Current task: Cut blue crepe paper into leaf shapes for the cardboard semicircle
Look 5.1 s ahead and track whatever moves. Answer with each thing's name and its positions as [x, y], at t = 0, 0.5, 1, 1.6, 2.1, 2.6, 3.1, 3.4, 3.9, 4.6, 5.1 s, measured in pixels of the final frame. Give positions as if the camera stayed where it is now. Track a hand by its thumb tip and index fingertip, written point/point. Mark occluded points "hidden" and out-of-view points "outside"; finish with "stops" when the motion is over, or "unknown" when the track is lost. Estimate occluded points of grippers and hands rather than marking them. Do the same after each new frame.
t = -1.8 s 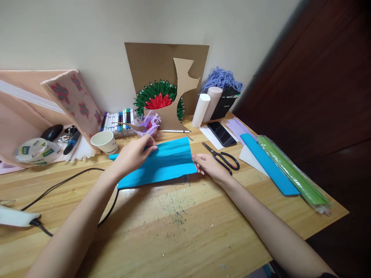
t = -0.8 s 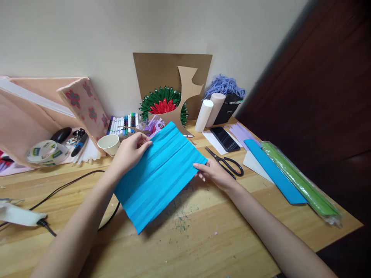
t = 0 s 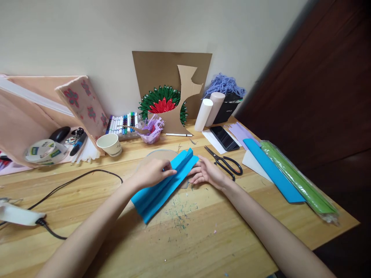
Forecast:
folded blue crepe paper sheet: [163, 188] [165, 186] [166, 180] [174, 165] [174, 151] [177, 165] [172, 175] [170, 174] [170, 175] [170, 175] [171, 168]
white marker pen: [179, 135] [179, 135] [179, 135] [179, 135] [179, 135] [179, 135] [176, 133] [179, 131] [197, 159] [217, 200] [200, 196]
small white marker cap: hidden hidden hidden hidden hidden hidden hidden hidden hidden [135, 172] [136, 159]
left hand: [177, 170]/[171, 175] [170, 171]/[166, 165] [176, 168]/[168, 167] [173, 154]/[167, 145] [188, 161]/[189, 158] [174, 164]/[169, 153] [162, 171]/[167, 162] [171, 178]/[182, 170] [180, 170]/[177, 174] [136, 175]/[135, 179] [184, 228]/[188, 204]
right hand: [196, 156]/[189, 168] [191, 159]/[196, 158] [195, 163]/[193, 162] [192, 165]/[194, 166] [195, 162]/[195, 162] [186, 182]/[190, 181] [187, 136]/[185, 137] [188, 136]/[185, 136] [198, 154]/[199, 160] [196, 186]/[193, 186] [187, 188]/[179, 188]

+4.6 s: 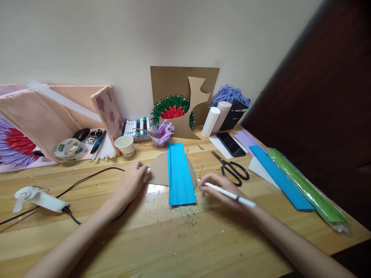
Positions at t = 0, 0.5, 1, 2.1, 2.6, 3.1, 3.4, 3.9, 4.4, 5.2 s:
white marker pen: [227, 194] [207, 187] [204, 170] [200, 173] [202, 173] [202, 172] [202, 172] [203, 173] [207, 175] [207, 174]
small white marker cap: [148, 170] [149, 159] stops
left hand: [150, 172]/[148, 176] [194, 223]/[197, 202] [192, 227]/[200, 201] [191, 224]/[199, 201] [191, 220]/[199, 200] unknown
right hand: [206, 184]/[203, 184] [197, 187]/[189, 187] [199, 188]/[201, 188] [195, 190]/[199, 192] [196, 181]/[203, 184] [196, 181]/[202, 185] [196, 181]/[202, 185] [196, 181]/[203, 185] [201, 184]/[208, 188] [202, 192]/[211, 193]

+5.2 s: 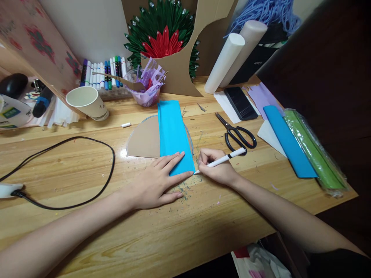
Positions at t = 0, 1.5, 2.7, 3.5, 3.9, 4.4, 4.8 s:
white marker pen: [220, 161] [161, 114] [110, 84] [81, 65] hidden hidden hidden
small white marker cap: [126, 125] [124, 120] [65, 108] hidden hidden hidden hidden
black marker with blue end: [118, 72] hidden hidden hidden hidden hidden [118, 79]
right hand: [198, 165]/[208, 167] [142, 105]/[138, 113] [38, 70]/[82, 107] [86, 62]/[74, 63] [100, 72]/[93, 59] [101, 71]/[104, 68] [98, 62]/[100, 59]

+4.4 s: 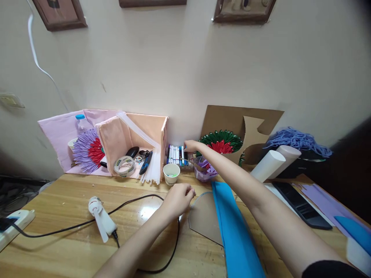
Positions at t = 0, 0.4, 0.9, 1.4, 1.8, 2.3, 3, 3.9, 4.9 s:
black marker with blue end: hidden [183, 153] [185, 152] [180, 137] [220, 179] outside [299, 264] [306, 276] [310, 257]
green marker cap: hidden [177, 146] [180, 146] [172, 131] hidden hidden [199, 194] stops
left hand: [193, 190]/[195, 198] [193, 190]/[194, 198] [193, 190]/[195, 197] [184, 169]/[192, 179] [231, 210]/[224, 223] [220, 231]/[210, 243] outside outside [234, 234]/[236, 218]
right hand: [182, 152]/[183, 150] [182, 147]/[183, 145] [181, 152]/[182, 149] [183, 143]/[181, 141] [236, 197]/[227, 188] [351, 263]/[328, 248] [273, 260]/[269, 255] [272, 263]/[267, 259] [278, 242]/[270, 238]

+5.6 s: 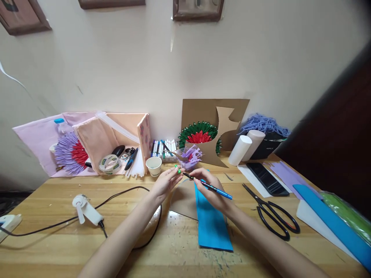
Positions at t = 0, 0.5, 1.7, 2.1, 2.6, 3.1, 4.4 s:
black marker with blue end: [208, 186] [213, 184] [164, 148] [170, 144] stops
black marker with teal end: hidden hidden hidden [159, 149] [222, 185] [298, 232] [260, 237]
left hand: [180, 167]/[182, 168] [184, 172]/[185, 177] [137, 148]/[135, 143] [161, 154]/[169, 160] [217, 207]/[216, 216] [220, 234]/[221, 241] [220, 244]/[229, 239]
right hand: [195, 179]/[191, 176] [193, 178]/[189, 177] [163, 159]/[161, 152] [163, 150]/[160, 149] [220, 197]/[211, 194] [268, 215]/[260, 210] [233, 226]/[231, 226]

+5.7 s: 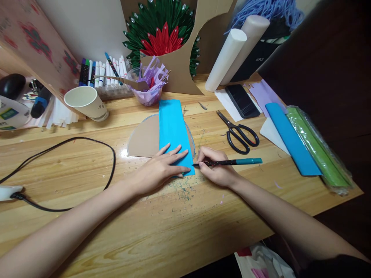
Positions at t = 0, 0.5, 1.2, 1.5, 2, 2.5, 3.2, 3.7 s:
black marker with teal end: [228, 162] [228, 170] [226, 156] [222, 162] [219, 164] [219, 164] [216, 166] [216, 166]
left hand: [179, 175]/[192, 170] [181, 175]/[191, 170] [182, 174]/[190, 169] [180, 173]/[188, 169] [180, 173]/[189, 168] [180, 178]/[187, 174] [179, 181]/[186, 178] [178, 182]/[186, 179]
right hand: [200, 164]/[202, 167] [200, 172]/[203, 176] [197, 153]/[196, 152] [191, 157]/[194, 157] [190, 159]/[193, 159] [188, 161]/[192, 161] [187, 167]/[191, 168] [189, 171]/[193, 172]

